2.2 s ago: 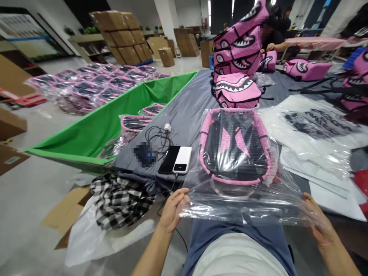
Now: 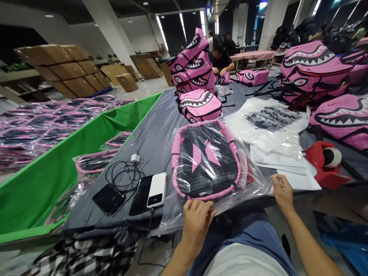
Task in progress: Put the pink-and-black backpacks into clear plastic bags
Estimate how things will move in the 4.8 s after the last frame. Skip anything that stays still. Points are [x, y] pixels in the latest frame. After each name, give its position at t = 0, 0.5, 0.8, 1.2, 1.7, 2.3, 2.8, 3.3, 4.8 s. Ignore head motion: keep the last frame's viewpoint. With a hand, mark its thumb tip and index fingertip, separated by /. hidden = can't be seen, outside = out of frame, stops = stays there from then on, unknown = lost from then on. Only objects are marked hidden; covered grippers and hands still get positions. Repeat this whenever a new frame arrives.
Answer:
left hand: [213, 208]/[214, 205] [209, 190]/[210, 198] [213, 187]/[208, 198] [212, 189]/[208, 200] [212, 188]/[205, 200] [212, 187]/[206, 200] [211, 186]/[208, 198] [210, 184]/[208, 197] [183, 191]/[185, 193]
right hand: [271, 176]/[272, 179] [273, 176]/[274, 178] [269, 174]/[270, 177] [265, 173]/[267, 180] [361, 174]/[361, 185] [345, 177]/[350, 189] [251, 185]/[258, 189] [229, 173]/[232, 170] unknown

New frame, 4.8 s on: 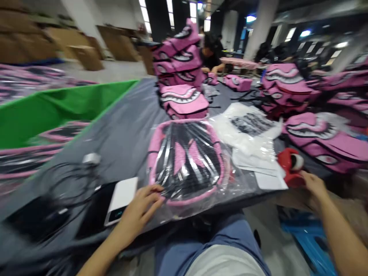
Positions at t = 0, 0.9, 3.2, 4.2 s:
pink-and-black backpack in clear plastic bag: [186, 161] [178, 164] hidden [23, 150]

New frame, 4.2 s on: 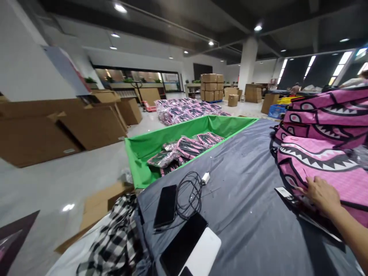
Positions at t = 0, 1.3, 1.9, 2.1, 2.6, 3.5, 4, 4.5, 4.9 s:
pink-and-black shark backpack: [328, 176] hidden outside outside outside outside outside hidden hidden

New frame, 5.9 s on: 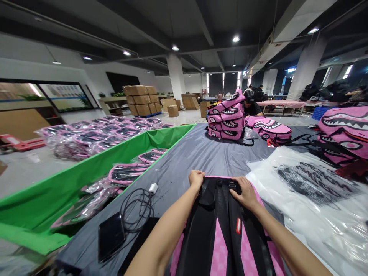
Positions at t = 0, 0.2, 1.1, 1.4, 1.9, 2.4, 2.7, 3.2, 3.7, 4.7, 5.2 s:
pink-and-black shark backpack: [225, 230] [228, 232] [228, 251] [228, 255] [230, 239] [231, 234] [228, 223] [224, 236] [224, 235] [220, 234] [222, 256]
left hand: [206, 173]/[206, 177] [214, 187]/[215, 183] [215, 204]/[213, 195] [218, 201]/[213, 197] [224, 196]/[217, 186] [233, 210]/[226, 193] [230, 203]/[225, 188] [222, 194]/[224, 189] outside [227, 249]/[234, 233] outside/[239, 253]
right hand: [232, 189]/[231, 181] [235, 193]/[233, 185] [235, 208]/[233, 200] [230, 202]/[229, 196] [227, 190]/[230, 184] [240, 184]/[236, 176] [238, 181]/[237, 175] [221, 257]/[222, 260] [223, 225]/[220, 228] outside outside

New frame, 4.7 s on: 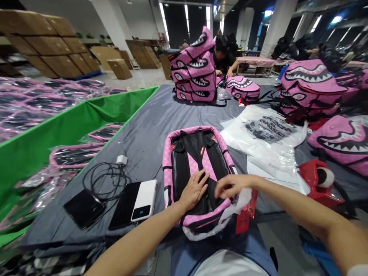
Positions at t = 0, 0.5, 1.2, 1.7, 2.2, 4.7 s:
pink-and-black shark backpack: [198, 178] [203, 191] [207, 183] [202, 167] [204, 171] [204, 172]
clear plastic bag with black print: [267, 134] [267, 134] [267, 134] [267, 134] [268, 133] [196, 127]
left hand: [206, 186]/[211, 175] [211, 203]/[214, 186] [221, 181]/[219, 168] [215, 172]/[215, 157] [216, 171]/[218, 161] unknown
right hand: [222, 208]/[221, 209] [248, 200]/[246, 198] [261, 178]/[259, 180] [243, 141]/[245, 144] [257, 120]/[258, 123] [223, 147]/[223, 148]

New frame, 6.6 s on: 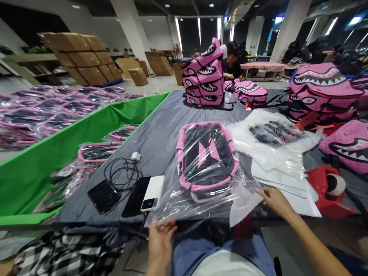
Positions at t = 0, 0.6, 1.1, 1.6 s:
left hand: [159, 214]/[166, 219] [234, 207]/[238, 206] [239, 218]/[245, 216] [235, 216]/[250, 215]
right hand: [256, 189]/[264, 201] [246, 221]/[241, 204] [250, 243]/[242, 228] [258, 237]/[248, 214]

